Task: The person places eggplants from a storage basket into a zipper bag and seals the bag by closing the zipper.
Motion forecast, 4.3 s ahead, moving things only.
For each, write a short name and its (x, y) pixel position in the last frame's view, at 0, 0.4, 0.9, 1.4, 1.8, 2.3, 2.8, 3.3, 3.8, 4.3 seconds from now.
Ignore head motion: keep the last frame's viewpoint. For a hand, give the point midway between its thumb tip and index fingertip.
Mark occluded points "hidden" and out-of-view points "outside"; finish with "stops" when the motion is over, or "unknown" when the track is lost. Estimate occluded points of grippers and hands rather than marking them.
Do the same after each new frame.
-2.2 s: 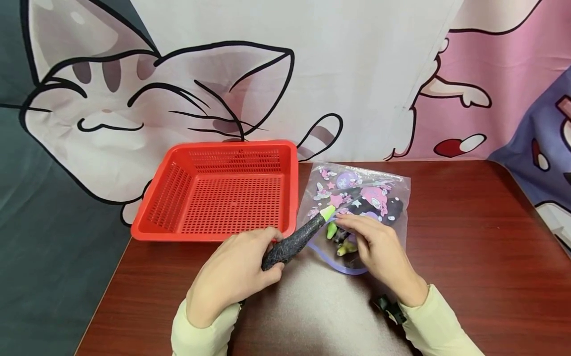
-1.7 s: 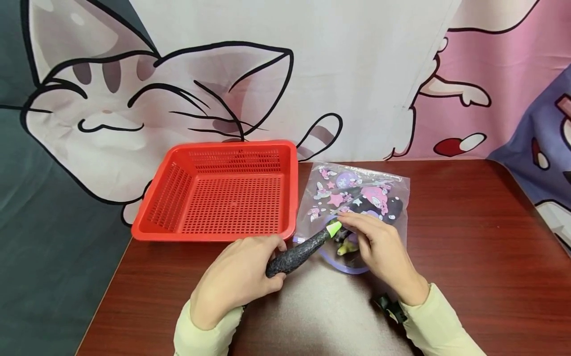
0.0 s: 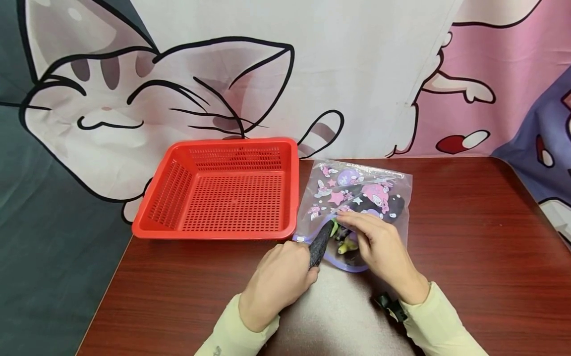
dark eggplant with green stem: (317, 249) (324, 245) (329, 239) (332, 235) (334, 231) (335, 228) (336, 225) (336, 219) (338, 213) (340, 207)
left hand: (308, 271) (318, 264) (326, 256) (328, 256) (332, 257) (334, 248) (336, 246) (333, 239) (334, 235) (333, 233)

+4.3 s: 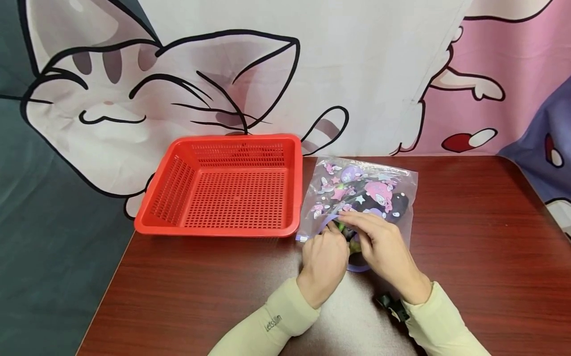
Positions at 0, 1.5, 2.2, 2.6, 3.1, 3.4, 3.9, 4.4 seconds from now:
left hand: (337, 232) (317, 249) (317, 253) (318, 252) (325, 245) (326, 245) (326, 243) (324, 238)
right hand: (350, 224) (371, 217) (328, 253) (323, 253) (327, 251) (329, 249) (334, 246) (339, 245)

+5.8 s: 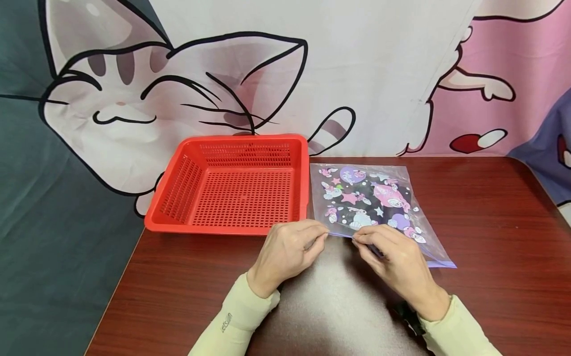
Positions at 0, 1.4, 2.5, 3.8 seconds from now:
left hand: (326, 235) (321, 233) (319, 232) (314, 229)
right hand: (356, 245) (365, 245) (373, 245) (382, 246)

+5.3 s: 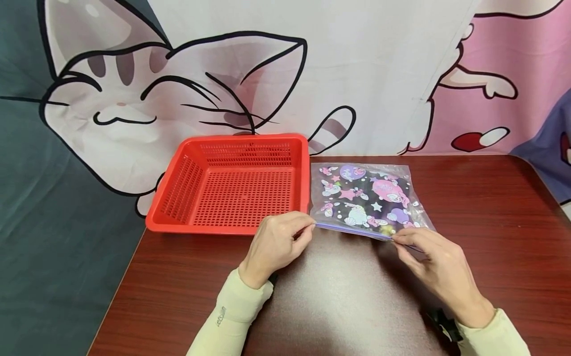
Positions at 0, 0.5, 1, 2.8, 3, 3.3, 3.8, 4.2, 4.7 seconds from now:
right hand: (396, 247) (401, 247) (403, 248) (425, 246) (427, 247) (430, 247) (436, 247) (439, 248) (447, 249)

